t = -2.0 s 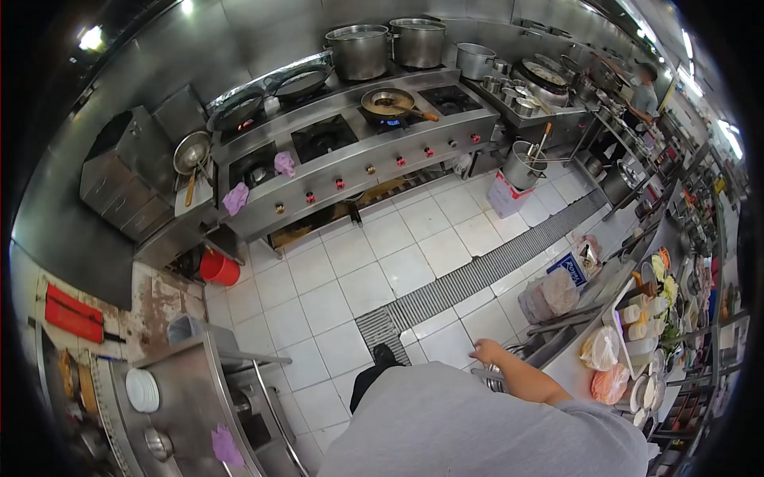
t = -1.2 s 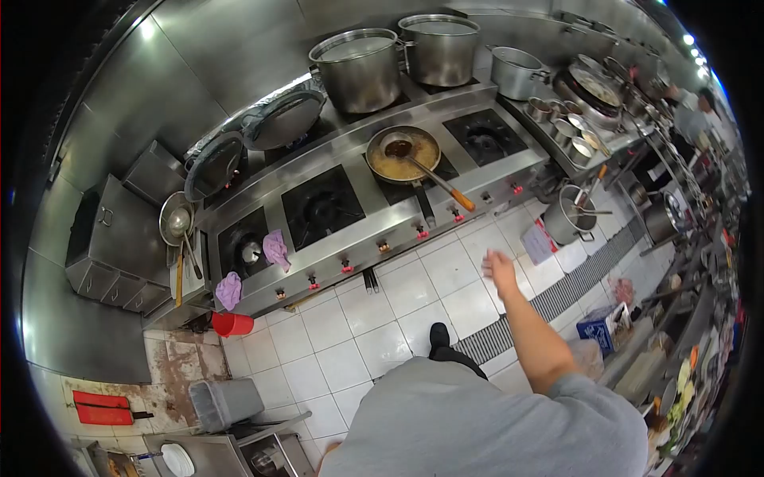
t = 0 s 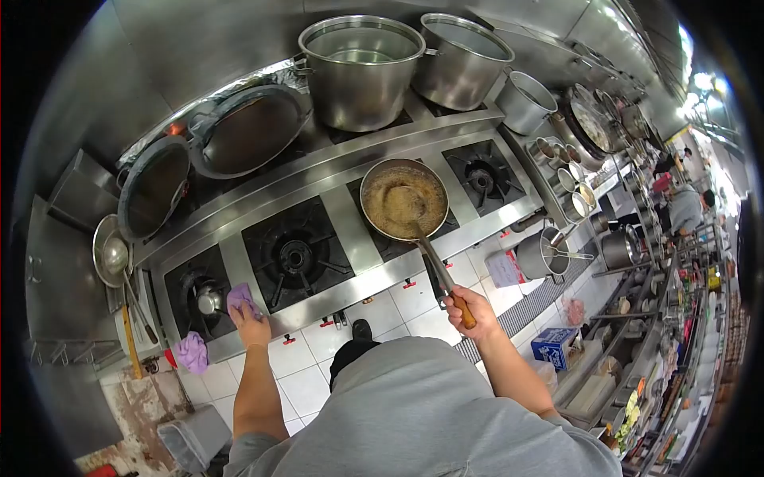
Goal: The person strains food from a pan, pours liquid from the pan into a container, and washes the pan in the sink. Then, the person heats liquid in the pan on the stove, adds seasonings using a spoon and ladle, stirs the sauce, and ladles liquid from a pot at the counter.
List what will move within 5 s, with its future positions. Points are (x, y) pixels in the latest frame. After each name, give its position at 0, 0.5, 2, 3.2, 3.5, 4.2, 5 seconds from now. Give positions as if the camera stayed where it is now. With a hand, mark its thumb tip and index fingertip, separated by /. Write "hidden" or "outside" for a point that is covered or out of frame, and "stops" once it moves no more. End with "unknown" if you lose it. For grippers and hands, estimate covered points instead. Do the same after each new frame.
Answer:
steel ladle with wooden handle: (433, 256) (443, 227) (449, 225) (447, 219) (439, 248) (443, 246) (501, 185)
right hand: (455, 289)/(448, 287) (450, 279)/(451, 268) (460, 288)/(471, 271) (459, 279)/(465, 260) (449, 301)/(451, 291) (459, 301)/(457, 289) (490, 293)/(509, 268)

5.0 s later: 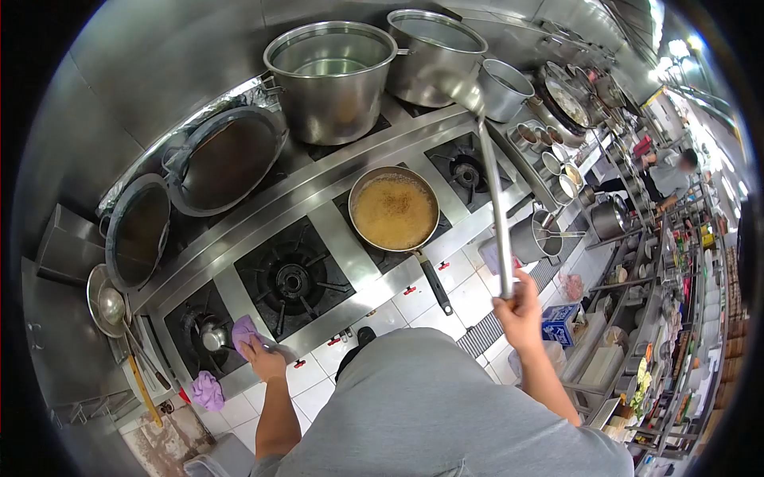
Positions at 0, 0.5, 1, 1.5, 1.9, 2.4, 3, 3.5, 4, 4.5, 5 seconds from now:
steel ladle with wooden handle: (495, 191) (452, 252) (538, 274) (555, 244) (543, 243) stops
fine mesh strainer with metal handle: (563, 234) (563, 234) (563, 234) (563, 234) (563, 234) (563, 234) (551, 242) (592, 237) (630, 142) (435, 186) (415, 192)
left hand: (269, 353)/(251, 335) (266, 352)/(249, 335) (307, 362)/(283, 349) (380, 394)/(352, 384) (390, 411)/(372, 400) (417, 368)/(394, 358) (422, 375)/(401, 368) (427, 389)/(406, 385) (394, 409)/(385, 403) (382, 437)/(370, 433) (380, 433)/(368, 429)
right hand: (496, 300)/(512, 273) (474, 314)/(481, 317) (527, 308)/(528, 313) (564, 269)/(563, 269) (554, 253)/(555, 254) (572, 236)/(572, 229) (567, 266)/(566, 264) (594, 281)/(597, 281) (604, 216)/(597, 213) (496, 258)/(493, 244) (475, 250)/(468, 238)

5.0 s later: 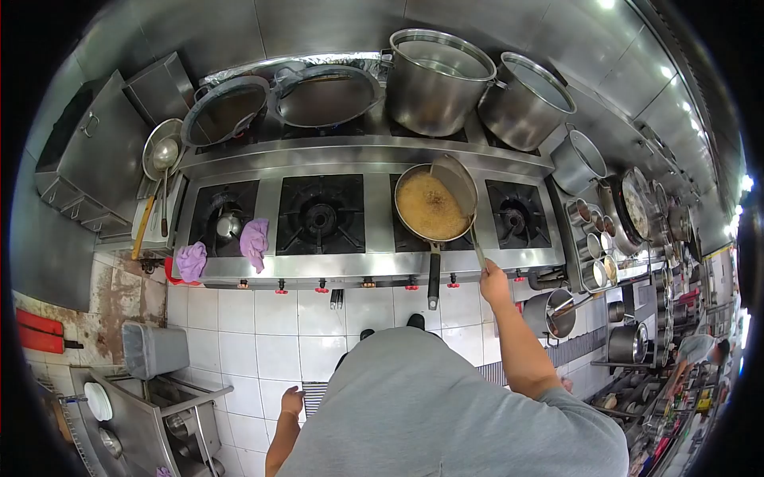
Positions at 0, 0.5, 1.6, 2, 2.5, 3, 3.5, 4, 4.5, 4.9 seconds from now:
fine mesh strainer with metal handle: (457, 191) (438, 209) (454, 199) (450, 206) (479, 175) (456, 205) (459, 204) (449, 207) (464, 200) (474, 178)
left hand: (306, 396)/(299, 387) (307, 397)/(301, 390) (333, 410)/(324, 406) (360, 429)/(357, 424) (370, 428)/(363, 426) (381, 429)/(371, 427) (369, 429)/(362, 429) (367, 429)/(361, 428) (368, 427)/(361, 426) (372, 424)/(365, 420)
right hand: (485, 268)/(484, 257) (456, 281)/(452, 280) (479, 271)/(475, 272) (489, 274)/(484, 275) (518, 245)/(515, 236) (491, 264)/(485, 264) (498, 273)/(494, 274) (493, 265)/(483, 268) (500, 261)/(498, 262) (517, 249)/(515, 236)

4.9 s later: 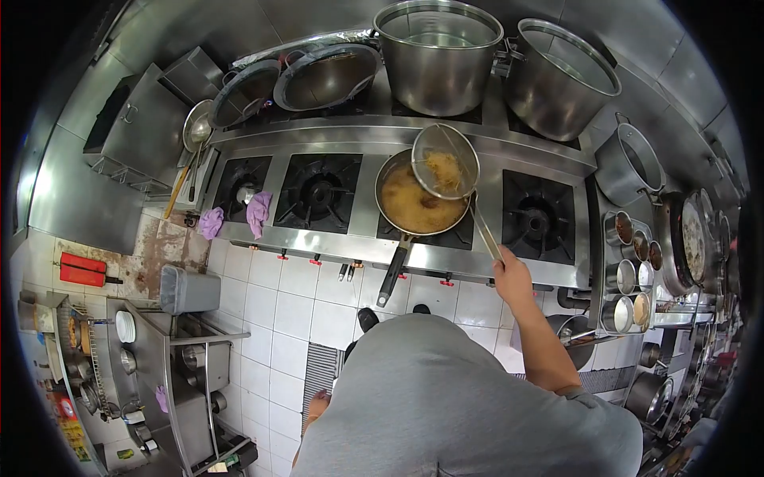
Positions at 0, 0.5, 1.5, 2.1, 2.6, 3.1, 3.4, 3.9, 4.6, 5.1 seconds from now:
fine mesh strainer with metal handle: (448, 167) (435, 186) (424, 205) (190, 199) (121, 282) (137, 288) (162, 293) (312, 345) (432, 450) (525, 439)
left hand: (331, 397)/(329, 391) (334, 409)/(325, 405) (306, 443)/(309, 441) (221, 420)/(219, 418) (152, 361)/(148, 364) (152, 358)/(148, 359) (153, 358)/(149, 358) (155, 359)/(151, 359) (255, 375)/(257, 367) (279, 356)/(287, 352)
right hand: (497, 261)/(500, 245) (474, 268)/(473, 257) (424, 292)/(422, 294) (213, 273)/(214, 270) (139, 295)/(140, 295) (158, 296)/(153, 289) (181, 298)/(177, 292) (308, 401)/(314, 388) (401, 465)/(407, 461) (474, 457)/(483, 451)

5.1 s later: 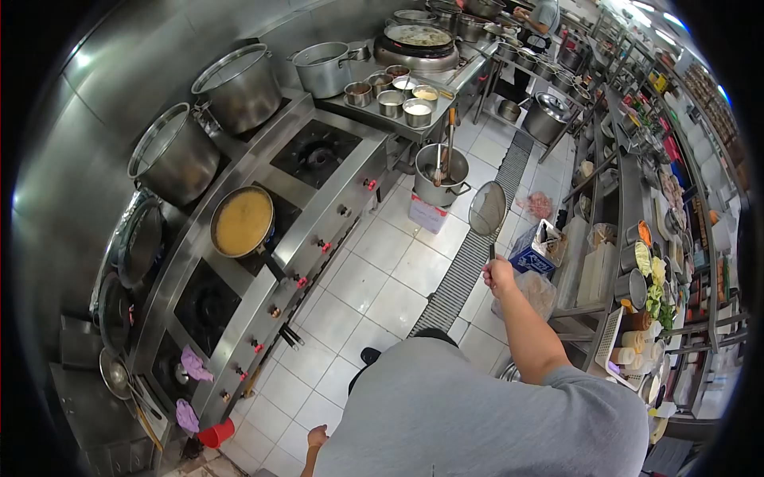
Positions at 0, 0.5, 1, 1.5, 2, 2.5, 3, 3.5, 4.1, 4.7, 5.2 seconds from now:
frying pan with black handle: (242, 222) (242, 222) (242, 222) (242, 222) (242, 222) (242, 222) (242, 220) (247, 214) (248, 230) (236, 355) outside
fine mesh strainer with metal handle: (487, 212) (460, 155) (439, 166) (431, 162) (431, 162) hidden hidden hidden hidden hidden hidden
left hand: (328, 430)/(327, 421) (307, 375)/(302, 376) (357, 383)/(353, 387) (301, 306)/(310, 305) (310, 289)/(315, 287) (305, 280)/(306, 281) (306, 281)/(307, 287) (367, 384)/(369, 392) (504, 361)/(500, 362) (531, 417)/(530, 420) (535, 457)/(550, 466)
right hand: (488, 265)/(486, 256) (456, 184)/(457, 183) (440, 178)/(439, 185) (436, 225)/(443, 233) (406, 247)/(413, 247) (308, 257)/(315, 262) (276, 253)/(283, 258) (289, 237)/(290, 239) (297, 241)/(307, 236) (306, 358)/(316, 347) outside

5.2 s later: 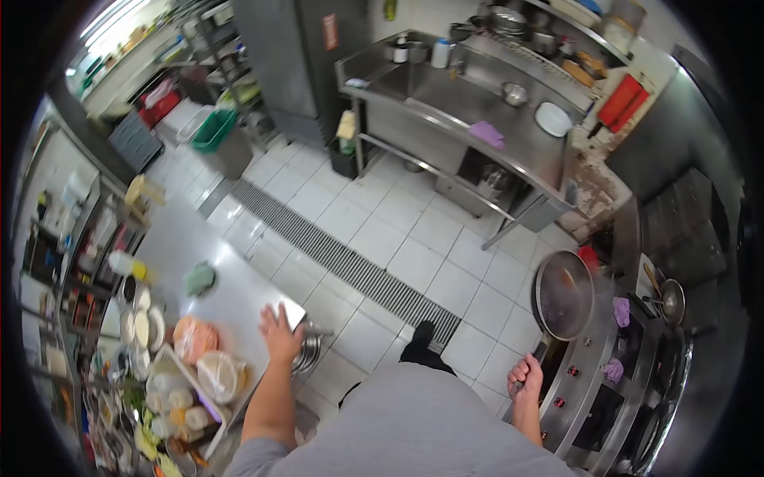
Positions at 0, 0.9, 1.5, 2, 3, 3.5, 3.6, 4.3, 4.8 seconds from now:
frying pan with black handle: (563, 296) (529, 154) (534, 143) (534, 137) (528, 134) (511, 120) (504, 118) (485, 102) (485, 100)
steel jug with black top and handle: (544, 42) (544, 42) (544, 42) (545, 40) (493, 39) (426, 71) (422, 75) (434, 68) hidden
left hand: (302, 326)/(279, 304) (320, 179)/(312, 167) (517, 51)/(522, 44) (546, 59)/(545, 60) (491, 41)/(490, 37) (418, 70)/(414, 68) (414, 75)/(412, 73) (422, 73)/(419, 73) unknown
right hand: (529, 353)/(530, 362) (518, 177)/(519, 180) (530, 152)/(532, 157) (540, 147)/(543, 150) (536, 138)/(538, 140) (498, 108)/(500, 110) (490, 105)/(491, 107) (466, 87)/(468, 89) (464, 83)/(467, 85)

